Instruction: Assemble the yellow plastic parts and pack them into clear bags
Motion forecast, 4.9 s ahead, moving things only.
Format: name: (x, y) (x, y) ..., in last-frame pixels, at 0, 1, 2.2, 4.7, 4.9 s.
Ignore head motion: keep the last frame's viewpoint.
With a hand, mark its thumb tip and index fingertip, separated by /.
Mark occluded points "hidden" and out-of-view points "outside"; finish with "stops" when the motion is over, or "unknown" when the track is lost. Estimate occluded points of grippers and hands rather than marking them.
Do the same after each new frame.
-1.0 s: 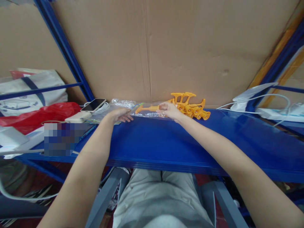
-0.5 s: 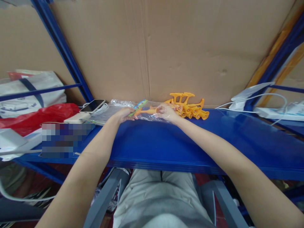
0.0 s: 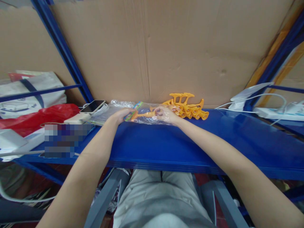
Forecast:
clear plastic bag with colorful header: (148, 115) hidden (141, 118) (150, 124) (151, 125)
yellow T-shaped plastic part: (143, 115) (132, 121) stops
yellow T-shaped plastic part: hidden (166, 111) hidden (155, 119) (155, 118)
right hand: (153, 118)/(155, 113) (165, 109)/(163, 111) (164, 115)/(165, 110) (159, 122)/(162, 118) (158, 122)/(161, 118)

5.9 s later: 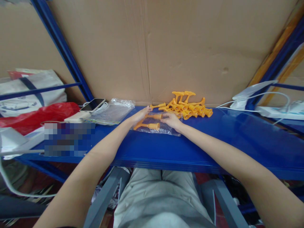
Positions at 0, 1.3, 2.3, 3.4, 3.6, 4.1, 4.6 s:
clear plastic bag with colorful header: (156, 125) (149, 118) (149, 118) (149, 122) stops
yellow T-shaped plastic part: (147, 126) (139, 124) stops
yellow T-shaped plastic part: (152, 117) (145, 114) (145, 114) (146, 116) stops
yellow T-shaped plastic part: hidden (167, 111) (163, 120) (163, 116) stops
left hand: (148, 106)/(154, 108) (142, 111)/(143, 111) (143, 111)/(144, 112) (146, 111)/(146, 116) (146, 111)/(145, 113) (147, 109)/(148, 109) unknown
right hand: (160, 121)/(158, 118) (171, 108)/(171, 102) (167, 120)/(166, 117) (169, 118)/(167, 115) (168, 120)/(167, 117) (167, 119)/(166, 115) (167, 120)/(167, 118)

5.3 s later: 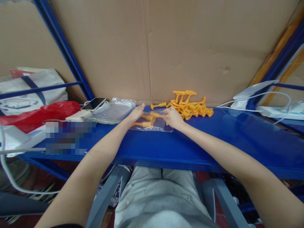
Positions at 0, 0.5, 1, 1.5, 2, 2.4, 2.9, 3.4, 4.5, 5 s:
yellow T-shaped plastic part: (159, 116) (155, 115) (148, 112) (149, 112) (151, 114) stops
yellow T-shaped plastic part: (159, 106) (159, 106) (159, 106) (159, 106) (159, 106) (159, 106) (159, 106) (159, 105) (169, 96) (167, 112)
left hand: (144, 103)/(146, 106) (141, 103)/(145, 107) (138, 101)/(142, 104) (138, 101)/(142, 105) (145, 108)/(146, 108) (144, 110)/(144, 115) (145, 112)/(145, 116) stops
right hand: (165, 117)/(163, 114) (161, 118)/(162, 113) (153, 108)/(154, 109) (154, 113)/(155, 114) (153, 112)/(155, 115) (150, 121)/(149, 120) (148, 120)/(147, 121) (166, 104)/(165, 106) (169, 101)/(166, 99) (169, 107)/(172, 102)

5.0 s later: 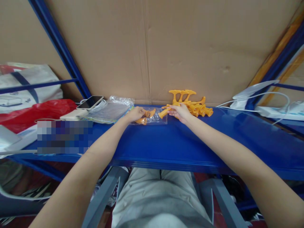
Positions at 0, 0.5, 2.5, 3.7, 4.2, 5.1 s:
yellow T-shaped plastic part: (166, 111) (159, 118) (150, 120) stops
yellow T-shaped plastic part: hidden hidden hidden (173, 111) (175, 112) (178, 115)
left hand: (144, 112)/(144, 115) (144, 112)/(143, 115) (145, 109)/(145, 106) stops
right hand: (169, 106)/(172, 101) (164, 115)/(165, 116) (162, 115)/(159, 116) (176, 102)/(180, 98) (177, 99)/(177, 93) (171, 107)/(171, 96)

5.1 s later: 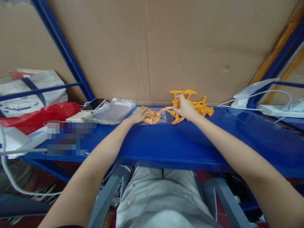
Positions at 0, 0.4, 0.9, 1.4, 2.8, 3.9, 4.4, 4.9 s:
clear plastic bag with colorful header: (152, 116) (152, 116) (152, 116) (152, 116) (152, 117) (146, 116) stops
yellow T-shaped plastic part: (179, 115) (173, 112) (173, 119) (169, 117) (155, 118) hidden hidden hidden
yellow T-shaped plastic part: hidden hidden hidden hidden (173, 113) (156, 115) (153, 115) (150, 115)
left hand: (147, 112)/(146, 108) (147, 112)/(146, 108) (147, 112)/(147, 108) (147, 110)/(146, 108) (162, 110)/(165, 112) (148, 101)/(152, 97) (143, 112)/(135, 120) (145, 108)/(135, 120)
right hand: (171, 107)/(172, 97) (171, 114)/(170, 113) (183, 120)/(179, 123) (178, 117)/(177, 119) (180, 114)/(176, 113) (160, 115)/(161, 111) (159, 114)/(159, 111) (154, 118)/(157, 118)

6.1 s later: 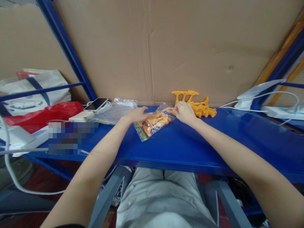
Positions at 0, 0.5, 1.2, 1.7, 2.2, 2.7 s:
clear plastic bag with colorful header: (153, 122) (154, 128) (158, 128) (158, 127) (157, 127) (156, 123)
left hand: (151, 114)/(148, 109) (150, 112)/(150, 116) (151, 113)/(151, 113) (149, 113)/(149, 111) (144, 113)/(148, 116) (149, 103)/(153, 104)
right hand: (173, 109)/(174, 110) (171, 115)/(172, 118) (174, 111)/(173, 111) (171, 113)/(172, 111) (176, 114)/(173, 116) (164, 108)/(173, 113)

